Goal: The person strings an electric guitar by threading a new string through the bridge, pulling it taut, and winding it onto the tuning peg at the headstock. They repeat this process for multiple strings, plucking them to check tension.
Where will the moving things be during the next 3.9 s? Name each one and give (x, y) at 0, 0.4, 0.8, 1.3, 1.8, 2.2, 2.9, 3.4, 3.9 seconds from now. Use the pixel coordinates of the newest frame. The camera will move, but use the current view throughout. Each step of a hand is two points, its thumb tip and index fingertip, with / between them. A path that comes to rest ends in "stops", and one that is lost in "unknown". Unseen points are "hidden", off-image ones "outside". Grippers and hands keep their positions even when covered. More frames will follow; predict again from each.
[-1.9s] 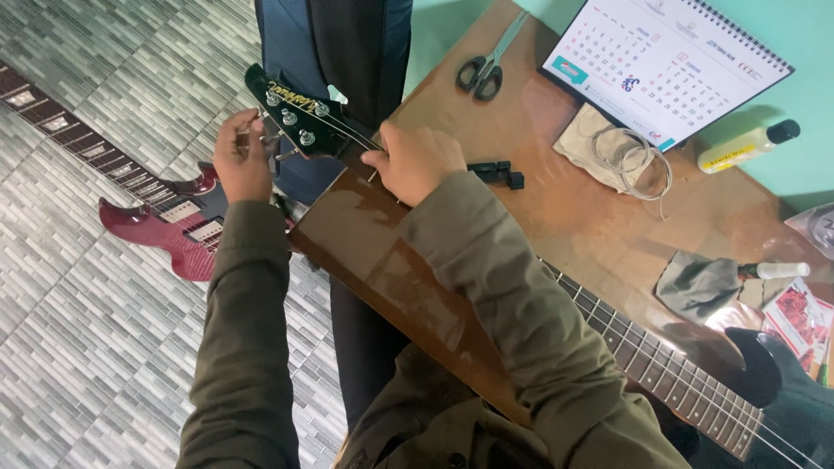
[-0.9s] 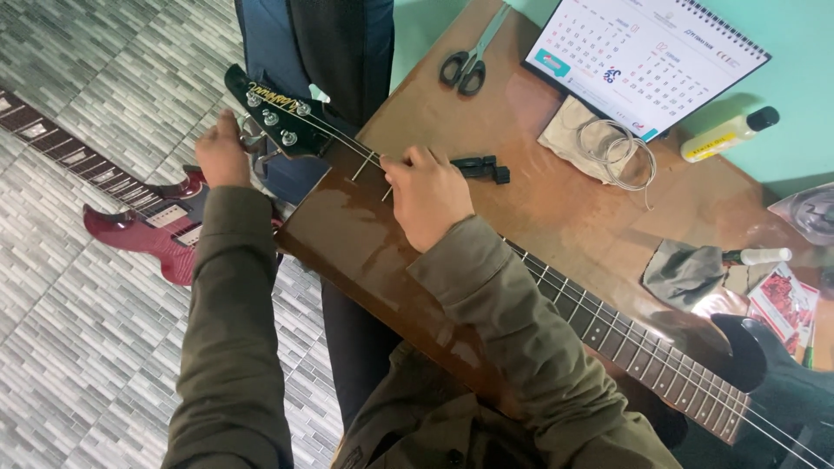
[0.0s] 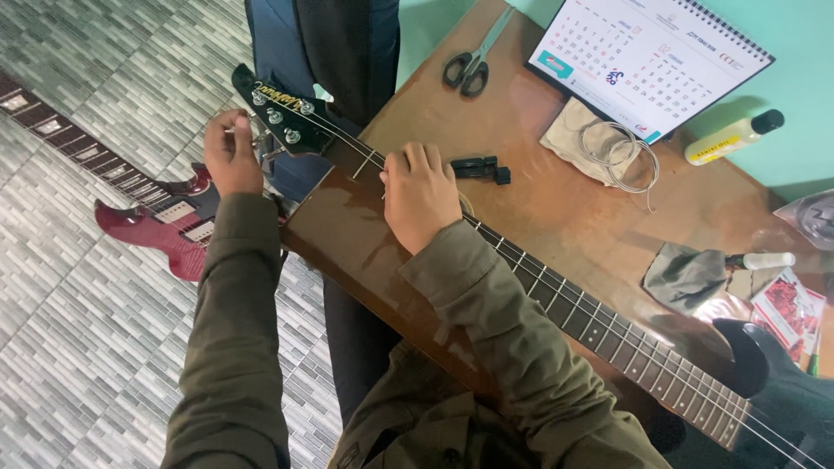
left hand: (238, 117)/(240, 116) (253, 120)/(258, 120) (241, 111)/(248, 125) (246, 121)/(241, 117) (235, 112)/(250, 120) (237, 110)/(253, 133) (236, 118)/(250, 135) (241, 126)/(240, 119) (231, 118)/(241, 137)
right hand: (385, 174)/(393, 174) (380, 165)/(393, 159) (385, 167)/(370, 156) stops

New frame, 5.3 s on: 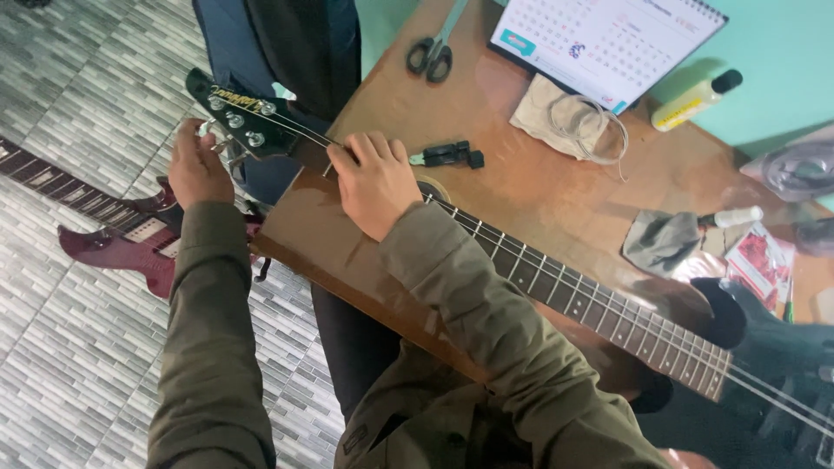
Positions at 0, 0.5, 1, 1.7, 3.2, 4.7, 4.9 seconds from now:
chrome tuning key: (205, 128) (186, 122) hidden hidden hidden (201, 121) (200, 123)
left hand: (203, 136)/(199, 118) (176, 126)/(190, 131) (277, 170)/(259, 180) (579, 340)/(579, 279) (470, 254)/(451, 201) (191, 133)/(201, 119) (190, 127)/(207, 127)
right hand: (342, 162)/(333, 151) (384, 188)/(372, 170) (477, 277)/(497, 247) (747, 405)/(798, 403) (623, 311)/(619, 302) (436, 269)/(453, 213) (435, 272)/(453, 215)

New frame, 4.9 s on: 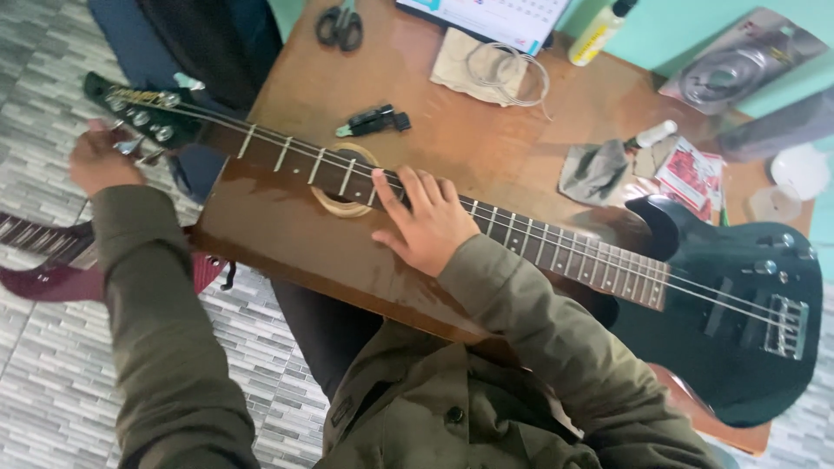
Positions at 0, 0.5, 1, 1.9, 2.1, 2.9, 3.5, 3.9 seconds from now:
chrome tuning key: (113, 128) (103, 125) (102, 125) (96, 133) (99, 131) stops
left hand: (103, 133)/(123, 131) (87, 129)/(114, 131) (100, 131)/(106, 121) (102, 137)/(107, 128) (94, 134)/(107, 131) (91, 132)/(104, 145) stops
right hand: (373, 234)/(377, 172) (376, 236)/(374, 174) (378, 238)/(376, 174) (378, 242)/(379, 176) (386, 224)/(388, 179) stops

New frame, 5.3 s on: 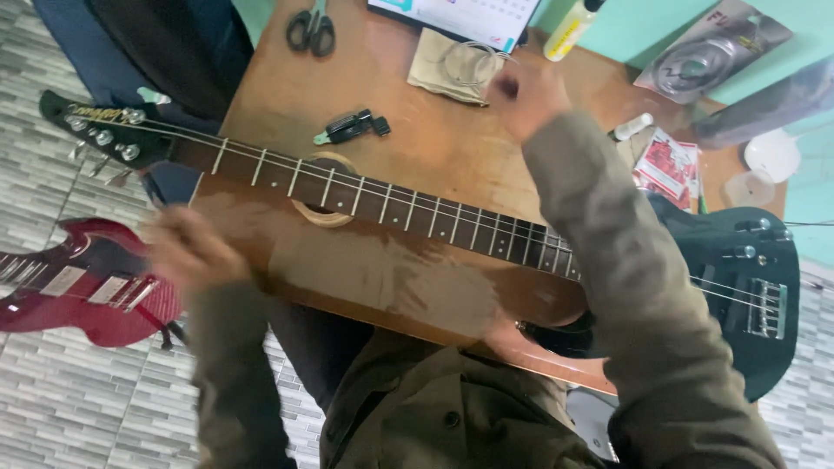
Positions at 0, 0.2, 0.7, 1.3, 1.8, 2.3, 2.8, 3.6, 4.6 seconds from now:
coiled metal guitar string: (469, 66) (468, 66) (485, 57) (545, 217) (599, 263) (582, 255) (559, 162) (479, 125) (479, 125)
left hand: (181, 212)/(178, 211) (317, 242)/(324, 251) (331, 249)/(338, 253) (473, 195)/(487, 181) (558, 256)/(575, 247) (559, 262)/(562, 258) (499, 241)/(503, 229) (101, 217)/(101, 215) (66, 154)/(94, 160)
right hand: (493, 86)/(494, 95) (489, 58)/(503, 61) (503, 49)/(503, 55) (581, 221)/(580, 221) (611, 265)/(612, 266) (598, 256)/(598, 255) (586, 159)/(582, 147) (415, 145)/(414, 133) (136, 124)/(129, 118)

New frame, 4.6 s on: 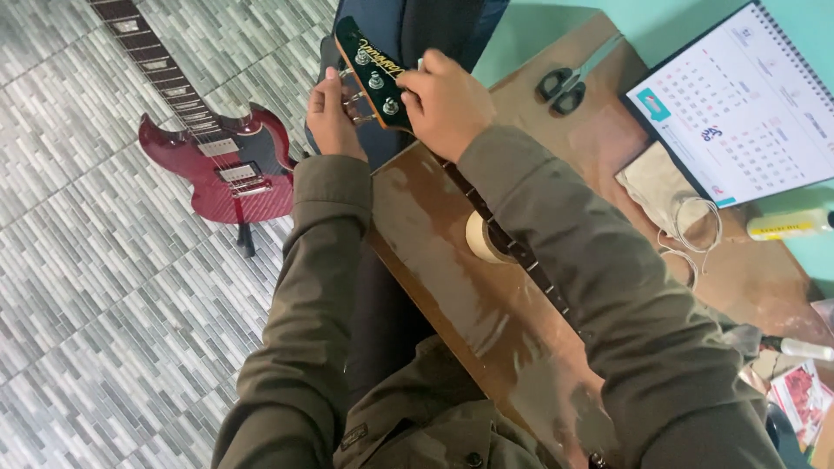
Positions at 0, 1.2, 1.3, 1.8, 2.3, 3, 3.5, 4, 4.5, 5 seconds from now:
left hand: (329, 75)/(340, 91) (326, 69)/(335, 89) (325, 67)/(328, 86) (335, 73)/(330, 58) (337, 77)/(334, 59) (330, 91)/(325, 57) (336, 73)/(338, 65) (336, 75)/(339, 65) (328, 66)/(333, 96) (325, 59)/(346, 86)
right hand: (406, 91)/(400, 81) (422, 61)/(417, 61) (432, 57)/(422, 60) (423, 55)/(419, 71) (419, 59)/(417, 69) (419, 56)/(414, 68) (424, 50)/(411, 47) (384, 67)/(386, 67) (386, 59)/(381, 62) (384, 59)/(381, 62)

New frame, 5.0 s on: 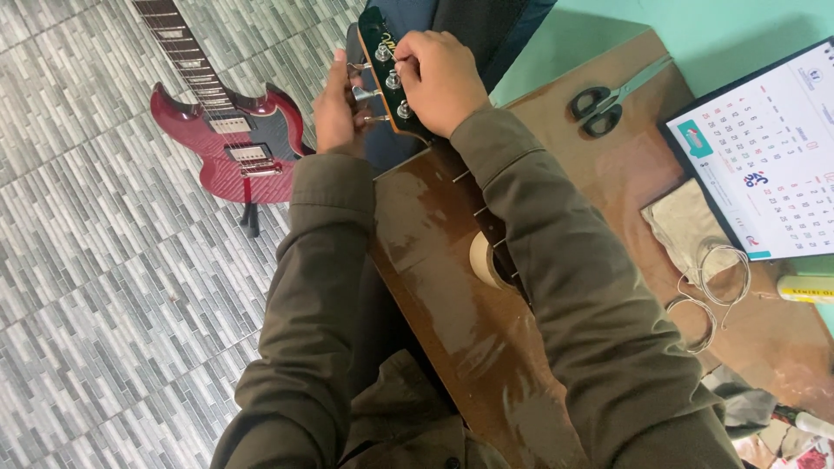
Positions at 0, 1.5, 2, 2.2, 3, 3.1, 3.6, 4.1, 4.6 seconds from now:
left hand: (340, 53)/(360, 83) (343, 60)/(357, 86) (344, 81)/(332, 73) (353, 73)/(328, 62) (353, 74)/(346, 56) (354, 74)/(346, 56) (355, 75)/(361, 63) (351, 70)/(351, 58) (347, 62)/(347, 53)
right hand: (404, 59)/(401, 62) (405, 60)/(400, 64) (408, 59)/(402, 62) (403, 61)/(406, 68) (415, 81)/(420, 88) (415, 83)/(429, 92) (416, 93)/(440, 94) (434, 113)/(457, 126) (446, 84)/(446, 85)

